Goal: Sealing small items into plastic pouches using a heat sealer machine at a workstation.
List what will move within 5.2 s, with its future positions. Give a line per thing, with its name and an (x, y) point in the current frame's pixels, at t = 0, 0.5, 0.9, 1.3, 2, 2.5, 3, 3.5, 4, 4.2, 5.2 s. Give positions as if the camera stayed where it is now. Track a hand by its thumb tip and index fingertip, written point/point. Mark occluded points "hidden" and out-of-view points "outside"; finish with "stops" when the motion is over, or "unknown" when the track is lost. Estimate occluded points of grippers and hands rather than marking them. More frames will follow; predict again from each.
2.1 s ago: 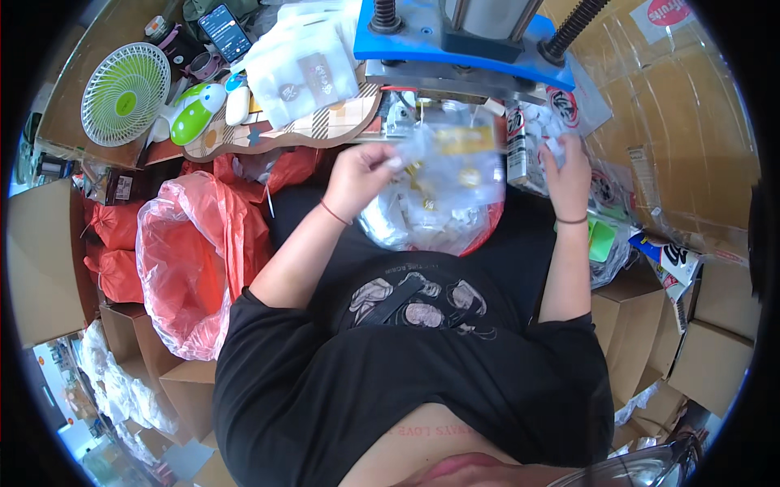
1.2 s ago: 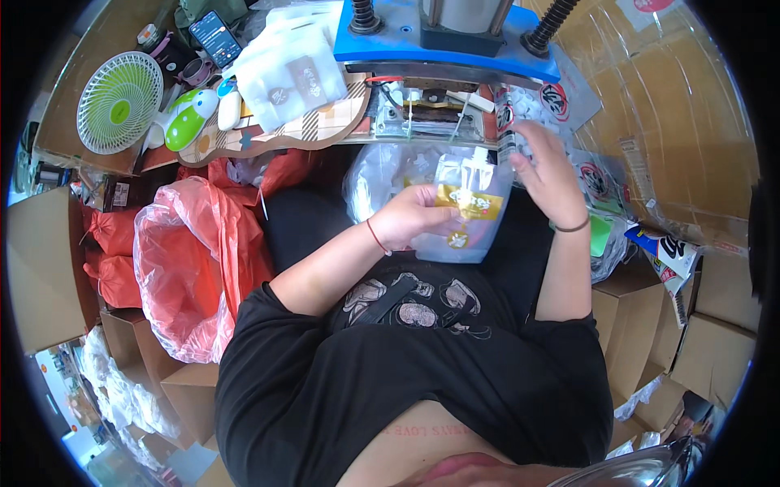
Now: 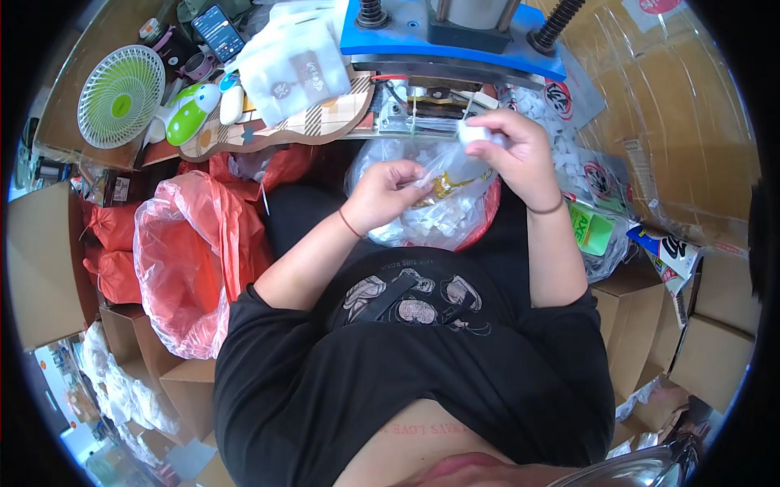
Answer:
clear pouch with gold label: (448, 180) (455, 200) (434, 152) (434, 152) hidden hidden hidden hidden hidden hidden hidden
clear pouch with gold label: hidden hidden (295, 80) (356, 122) (450, 178) (452, 168) (452, 168) hidden hidden hidden hidden
clear pouch with gold label: hidden hidden hidden hidden hidden (276, 87) (365, 178) (450, 221) (464, 211) (447, 174) (432, 187)
white plastic spout: hidden hidden (525, 156) (477, 169) (452, 126) hidden hidden hidden hidden hidden hidden
white plastic spout: hidden hidden hidden hidden hidden (521, 226) (467, 242) (464, 171) (481, 158) (450, 119) hidden
left hand: (425, 181)/(430, 184) (452, 201)/(461, 196) (368, 101)/(349, 86) (352, 145)/(354, 133) (440, 185)/(449, 184) (358, 127)/(332, 117) (338, 212)/(335, 193) (446, 210)/(450, 221) (462, 214)/(473, 209) (448, 180)/(457, 171) (308, 181)/(276, 153)
right hand: (474, 150)/(477, 130) (527, 154)/(521, 132) (522, 160)/(520, 141) (487, 159)/(487, 155) (512, 147)/(514, 140) (501, 224)/(501, 215) (473, 237)/(473, 222) (465, 160)/(468, 158) (485, 158)/(480, 144) (530, 138)/(533, 120) (528, 199)/(529, 177)

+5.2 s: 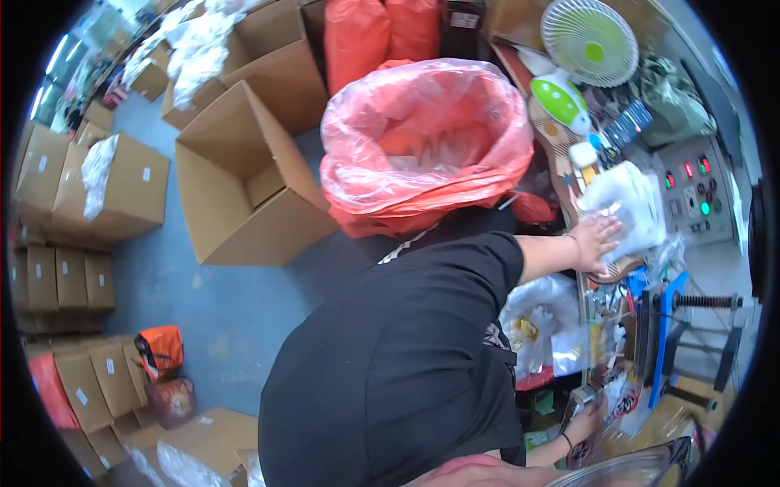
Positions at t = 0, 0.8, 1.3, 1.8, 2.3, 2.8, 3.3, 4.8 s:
clear pouch with gold label: (624, 219) (615, 356) (608, 372) (596, 380) (597, 382) (594, 383) (617, 340) hidden
white plastic spout: hidden (633, 358) (630, 372) (620, 380) (616, 384) (614, 384) (640, 329) hidden
white plastic spout: hidden hidden hidden hidden hidden hidden (620, 392) (627, 369)
left hand: (604, 275)/(620, 250) (610, 351)/(606, 352) (611, 362)/(602, 367) (600, 372)/(590, 376) (604, 373)/(593, 379) (600, 374)/(592, 379) (620, 338)/(620, 339) (604, 370)/(597, 375)
right hand: (597, 404)/(606, 399) (632, 364)/(634, 362) (629, 375)/(629, 373) (619, 382)/(619, 381) (613, 386)/(616, 384) (613, 385)/(617, 380) (627, 397)/(623, 389) (632, 368)/(631, 366)

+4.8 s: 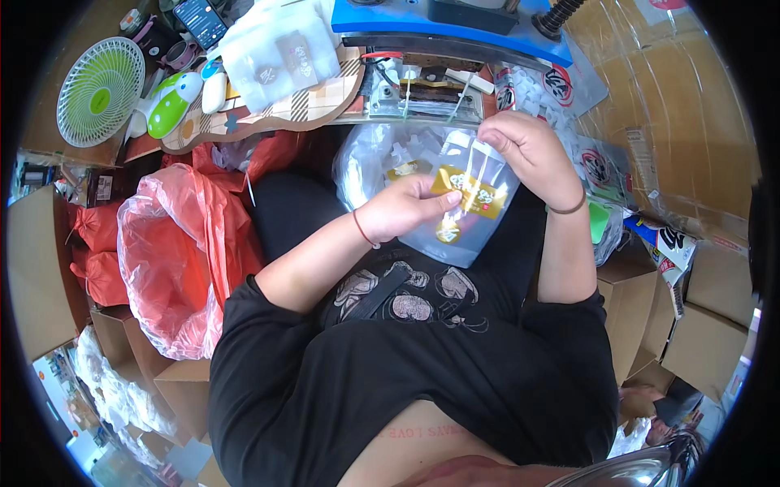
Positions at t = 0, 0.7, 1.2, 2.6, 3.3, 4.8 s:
clear pouch with gold label: (463, 201) (433, 134) (433, 134) hidden hidden hidden
clear pouch with gold label: hidden (280, 55) (413, 132) (434, 134) hidden hidden
clear pouch with gold label: hidden hidden hidden (402, 137) (439, 138) hidden
white plastic spout: hidden (517, 144) (455, 111) hidden hidden hidden
white plastic spout: hidden hidden hidden (471, 128) (439, 80) hidden
left hand: (460, 198)/(467, 203) (354, 89)/(337, 76) (383, 156)/(388, 146) (372, 145)/(378, 140) (436, 141)/(442, 139) (430, 131)/(433, 122)
right hand: (484, 135)/(482, 130) (511, 145)/(509, 136) (457, 112)/(456, 109) (479, 131)/(471, 121) (525, 140)/(521, 125) (519, 133)/(524, 123)

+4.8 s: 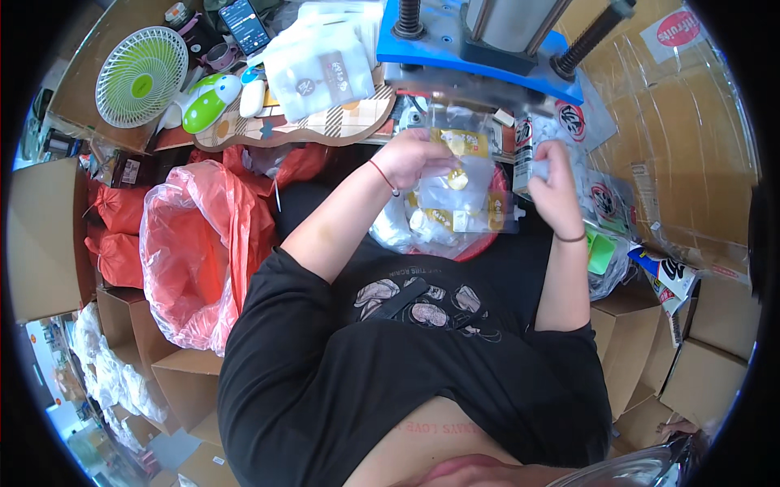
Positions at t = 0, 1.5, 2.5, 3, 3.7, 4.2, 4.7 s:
clear pouch with gold label: hidden hidden (463, 187) (460, 170) (457, 160) hidden hidden
clear pouch with gold label: hidden hidden hidden hidden (377, 122) (476, 212) (454, 166)
white plastic spout: hidden hidden (477, 142) (463, 116) hidden hidden hidden
white plastic spout: hidden hidden hidden hidden (550, 157) (496, 162) hidden
left hand: (452, 155)/(455, 148) (455, 155)/(459, 151) (444, 195)/(449, 195) (459, 176)/(465, 175) (373, 150)/(369, 132) (466, 212)/(475, 211) (432, 138)/(422, 127)
right hand: (529, 162)/(534, 153) (544, 160)/(545, 145) (489, 149)/(492, 147) (548, 157)/(549, 139) (542, 161)/(546, 151) (501, 151)/(496, 140) (544, 163)/(547, 146)

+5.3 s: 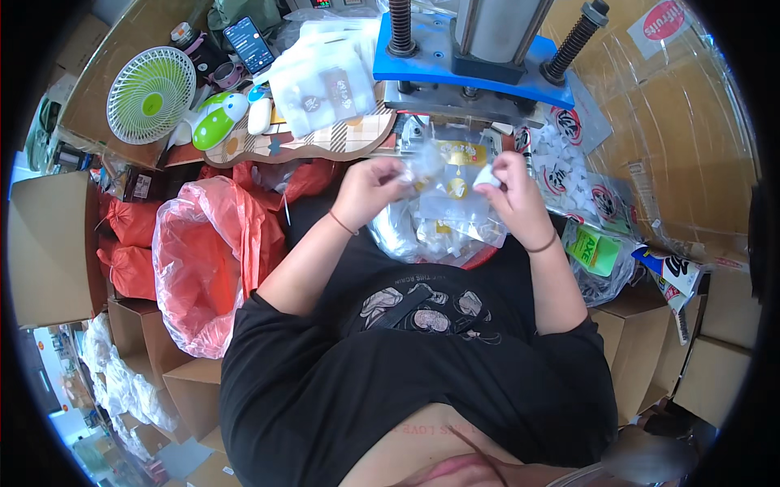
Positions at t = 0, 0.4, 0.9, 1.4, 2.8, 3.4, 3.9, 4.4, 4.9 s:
clear pouch with gold label: (420, 173) (469, 223) (478, 214) (461, 180) hidden hidden hidden hidden hidden
clear pouch with gold label: hidden hidden hidden hidden (481, 230) (465, 188) (455, 170) (455, 170) hidden
clear pouch with gold label: hidden hidden hidden hidden hidden hidden (338, 103) (442, 170) (471, 219)
white plastic spout: (487, 178) (496, 175) (493, 170) (463, 125) hidden hidden hidden hidden hidden
white plastic spout: hidden hidden hidden hidden (508, 183) (468, 140) hidden hidden hidden
white plastic spout: hidden hidden hidden hidden hidden (545, 168) (527, 167) (483, 139) (490, 172)
left hand: (407, 179)/(407, 173) (460, 216)/(466, 218) (473, 222)/(477, 221) (460, 185)/(466, 177) (469, 228)/(476, 231) (463, 197)/(473, 192) (376, 132)/(362, 115) (427, 183)/(430, 183) (463, 219)/(470, 216)
right hand: (487, 181)/(492, 171) (490, 170)/(495, 164) (506, 161)/(504, 164) (545, 165)/(547, 148) (516, 190)/(508, 180) (535, 164)/(533, 153) (525, 174)/(527, 161) (482, 146)/(483, 140) (496, 164)/(490, 154)

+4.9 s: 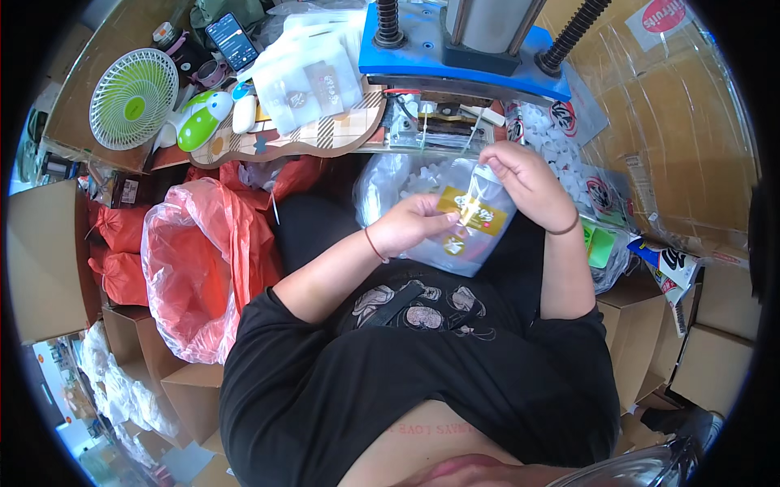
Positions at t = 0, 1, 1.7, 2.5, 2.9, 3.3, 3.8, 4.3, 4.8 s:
clear pouch with gold label: (466, 219) (448, 173) hidden hidden hidden hidden hidden hidden hidden
clear pouch with gold label: hidden (374, 140) (464, 213) (445, 169) hidden hidden hidden hidden hidden
clear pouch with gold label: hidden hidden hidden (369, 132) (454, 189) (451, 180) (445, 170) hidden hidden
clear pouch with gold label: hidden hidden hidden hidden hidden hidden (338, 121) (442, 186) (480, 227)
white plastic spout: hidden (519, 168) (483, 157) hidden hidden hidden hidden hidden hidden
white plastic spout: hidden hidden hidden (494, 170) (472, 153) (458, 123) hidden hidden hidden
white plastic spout: hidden hidden hidden hidden hidden hidden (542, 181) (508, 169) (501, 184)
left hand: (456, 220)/(464, 216) (366, 161)/(366, 150) (466, 218)/(475, 213) (358, 151)/(359, 141) (437, 197)/(445, 196) (451, 187)/(459, 176) (349, 134)/(340, 114) (418, 194)/(421, 191) (469, 223)/(476, 220)
right hand: (491, 161)/(484, 151) (525, 177)/(524, 163) (523, 153)/(518, 134) (494, 170)/(496, 160) (478, 149)/(478, 141) (528, 174)/(539, 157) (535, 184)/(535, 173) (516, 167)/(514, 156) (499, 172)/(501, 166)

